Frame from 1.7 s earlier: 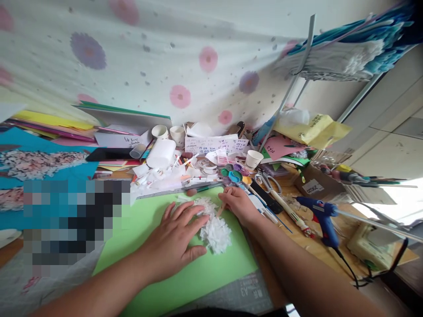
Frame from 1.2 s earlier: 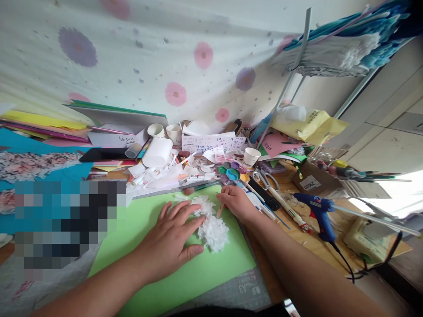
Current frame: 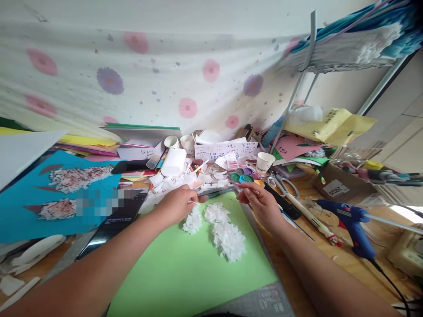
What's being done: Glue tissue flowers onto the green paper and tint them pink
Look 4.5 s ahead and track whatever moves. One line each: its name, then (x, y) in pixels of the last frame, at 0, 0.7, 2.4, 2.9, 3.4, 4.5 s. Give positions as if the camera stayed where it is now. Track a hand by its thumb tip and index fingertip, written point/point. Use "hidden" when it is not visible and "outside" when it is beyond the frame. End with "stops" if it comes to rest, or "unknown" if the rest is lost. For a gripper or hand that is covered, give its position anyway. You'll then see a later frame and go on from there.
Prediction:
green paper sheet with tissue flowers: (195, 258) (197, 256) (204, 237) (211, 227) (211, 233) (216, 242)
pointed wooden stick: (242, 188) (239, 192) hidden hidden (239, 219) (234, 242)
blue hot glue gun: (350, 219) (350, 219) (350, 219) (350, 219) (350, 219) (274, 201)
small white tissue piece: hidden hidden (174, 233) (184, 227) (178, 251) (203, 243)
left hand: (193, 202)/(194, 207) (188, 209)/(187, 214) (177, 232)/(169, 243) (186, 225)/(181, 238) (183, 249)/(175, 257) (191, 236)/(195, 245)
right hand: (245, 190)/(238, 189) (242, 206)/(237, 200) unknown

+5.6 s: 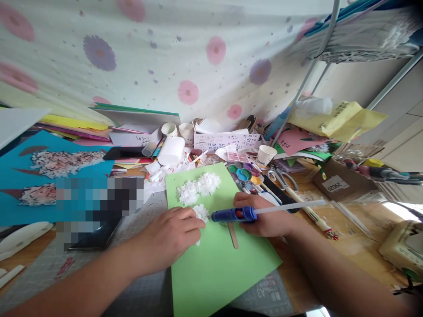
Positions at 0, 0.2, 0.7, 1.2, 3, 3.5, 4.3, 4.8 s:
blue hot glue gun: (238, 215) (236, 216) (238, 218) (239, 216) (236, 221) (236, 221) (230, 233) (231, 234)
small white tissue piece: (198, 242) (196, 238) (195, 233) (193, 233) (193, 233) (192, 233) (182, 232) (183, 232)
left hand: (195, 233)/(195, 244) (191, 228)/(192, 238) (187, 225)/(190, 232) (186, 226)/(189, 234) (186, 225)/(189, 233) (185, 226)/(188, 234) (182, 227)/(183, 234) (181, 227)/(181, 234)
right hand: (247, 223)/(242, 225) (246, 225)/(245, 226) (253, 227)/(250, 227) (253, 224)/(251, 223) (254, 227)/(250, 229) (251, 226)/(247, 229) (235, 236)/(239, 237) (234, 240)/(239, 238)

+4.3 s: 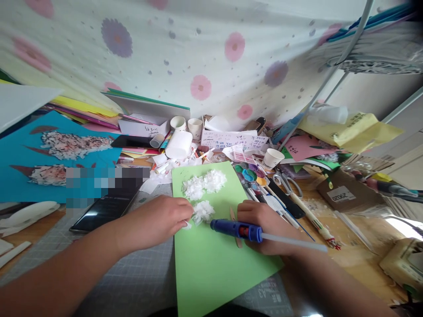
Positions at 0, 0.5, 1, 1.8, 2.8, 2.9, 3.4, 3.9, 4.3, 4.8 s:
left hand: (188, 220)/(188, 227) (186, 220)/(186, 227) (183, 221)/(179, 228) stops
right hand: (240, 235)/(244, 236) (238, 238)/(244, 236) (239, 239)/(245, 235) (252, 233)/(252, 236) (250, 231)/(251, 235) (247, 232)/(247, 237) (237, 241)/(242, 236) (238, 239)/(243, 238) (239, 241)/(244, 238) (242, 239)/(244, 238)

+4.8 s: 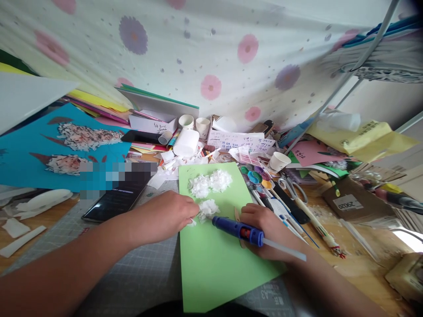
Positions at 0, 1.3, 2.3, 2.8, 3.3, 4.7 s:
blue hot glue gun: (242, 231) (251, 231) (251, 227) (250, 214) (252, 216) (252, 224)
right hand: (247, 240)/(249, 238) (257, 235)/(257, 239) (260, 234)/(258, 236) (265, 232)/(263, 226) (257, 233)/(258, 226) (264, 236)/(262, 236)

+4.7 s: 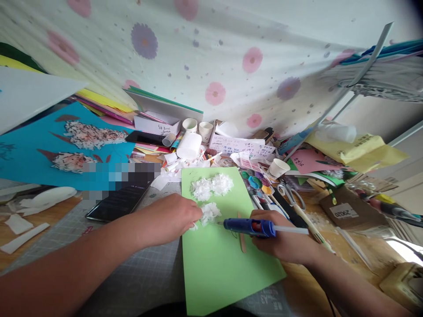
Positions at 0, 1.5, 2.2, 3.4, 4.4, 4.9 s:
pointed wooden stick: (241, 235) (241, 235) (241, 235) (242, 231) (227, 241) (217, 235)
blue hot glue gun: (254, 228) (362, 244) stops
small white tissue piece: (194, 227) (208, 211) (215, 217) (213, 235) (214, 234) (216, 230)
left hand: (189, 222)/(185, 229) (204, 205)/(200, 213) (213, 216)/(209, 217) (205, 231)/(201, 234) (202, 226)/(205, 234) (203, 225)/(205, 233)
right hand: (264, 240)/(262, 241) (393, 263)/(418, 262) (219, 216)/(216, 196) (253, 234)/(248, 244) (240, 256)/(232, 251) (226, 249)/(222, 247)

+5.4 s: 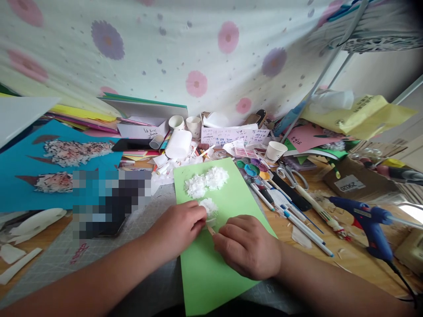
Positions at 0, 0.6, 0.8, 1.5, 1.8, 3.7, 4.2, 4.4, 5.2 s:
pointed wooden stick: (211, 231) (212, 227) (212, 226) (239, 200) (239, 199) (249, 186) (244, 189) (243, 189) (230, 191)
bunch of white tissue squares: hidden hidden hidden (159, 174) (168, 170) (167, 167) (168, 194) (173, 196) (167, 187)
left hand: (200, 221)/(200, 229) (196, 227)/(193, 240) (195, 231)/(192, 243) (153, 174)/(161, 168) (163, 176)/(180, 163) (167, 175)/(167, 171) (164, 201)/(172, 191) (174, 204)/(178, 201) (189, 213)/(193, 220)
right hand: (219, 244)/(217, 243) (217, 244)/(215, 243) (217, 242)/(215, 242) (243, 201)/(239, 204) (242, 199)/(239, 202) (249, 180)/(252, 187) (250, 181)/(251, 186) (250, 181)/(251, 188) (228, 184)/(235, 195)

